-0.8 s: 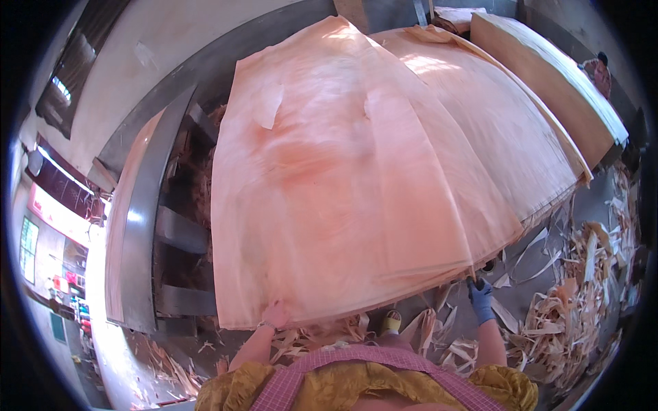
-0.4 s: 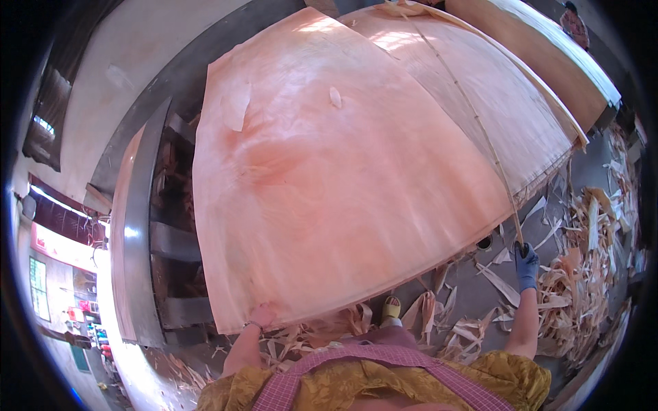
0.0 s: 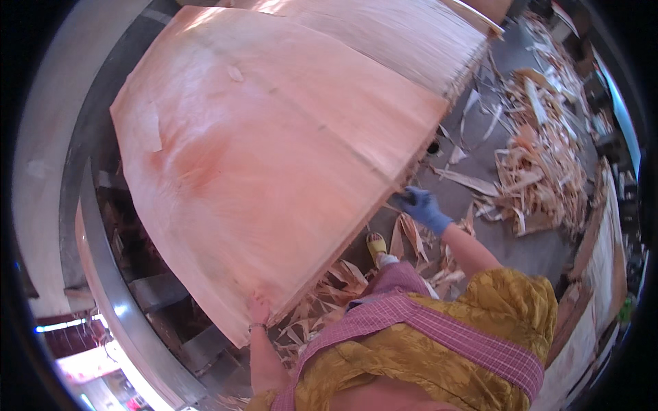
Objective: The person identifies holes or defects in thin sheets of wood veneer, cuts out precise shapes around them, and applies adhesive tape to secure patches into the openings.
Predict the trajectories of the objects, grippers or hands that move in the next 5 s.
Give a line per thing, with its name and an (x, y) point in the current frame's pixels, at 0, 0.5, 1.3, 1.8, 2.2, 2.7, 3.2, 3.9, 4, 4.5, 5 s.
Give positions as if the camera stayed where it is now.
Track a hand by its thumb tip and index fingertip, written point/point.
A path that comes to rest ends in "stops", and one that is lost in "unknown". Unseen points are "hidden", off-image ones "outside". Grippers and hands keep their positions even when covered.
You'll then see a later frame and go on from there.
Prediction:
long thin bamboo stick: (323, 127) (168, 290) (142, 374) (143, 380) (147, 388) (142, 377) (150, 392) outside outside outside (170, 407)
bunch of thin peach veneer sheets: (119, 318) (119, 318) (119, 318) (119, 318) (119, 318) (137, 377) (137, 386) (145, 395) (145, 398) (143, 393) (140, 393)
small cutting knife: (404, 195) (288, 318) (199, 380) (193, 394) (187, 404) (173, 390) (149, 394) (162, 407) (156, 410) (156, 405) (156, 399)
left hand: (266, 298)/(256, 290) (282, 367)/(270, 363) unknown
right hand: (400, 200)/(404, 197) (280, 323)/(289, 322) (188, 377)/(192, 377) (184, 392)/(189, 392) (184, 405)/(181, 397) (173, 392)/(170, 386) (152, 398)/(147, 390) (163, 407)/(165, 408) (157, 410)/(159, 409) outside/(143, 408) (159, 399)/(161, 401)

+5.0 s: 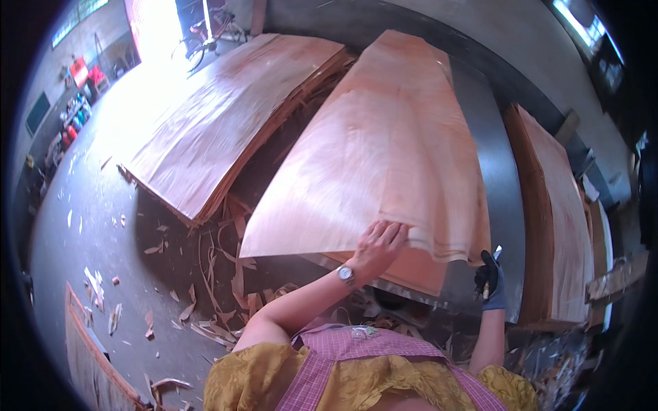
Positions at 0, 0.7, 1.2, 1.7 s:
long thin bamboo stick: (486, 288) (495, 303) (498, 310) (511, 305)
bunch of thin peach veneer sheets: (380, 154) (469, 175) (473, 182) (446, 187)
small cutting knife: (496, 255) (505, 305) hidden hidden
left hand: (396, 242)/(402, 227) (421, 291)/(433, 279) (442, 297)/(450, 281) (431, 272)/(427, 271)
right hand: (485, 257)/(487, 265) (499, 302)/(500, 302) (495, 324)/(494, 329) (507, 324)/(505, 329)

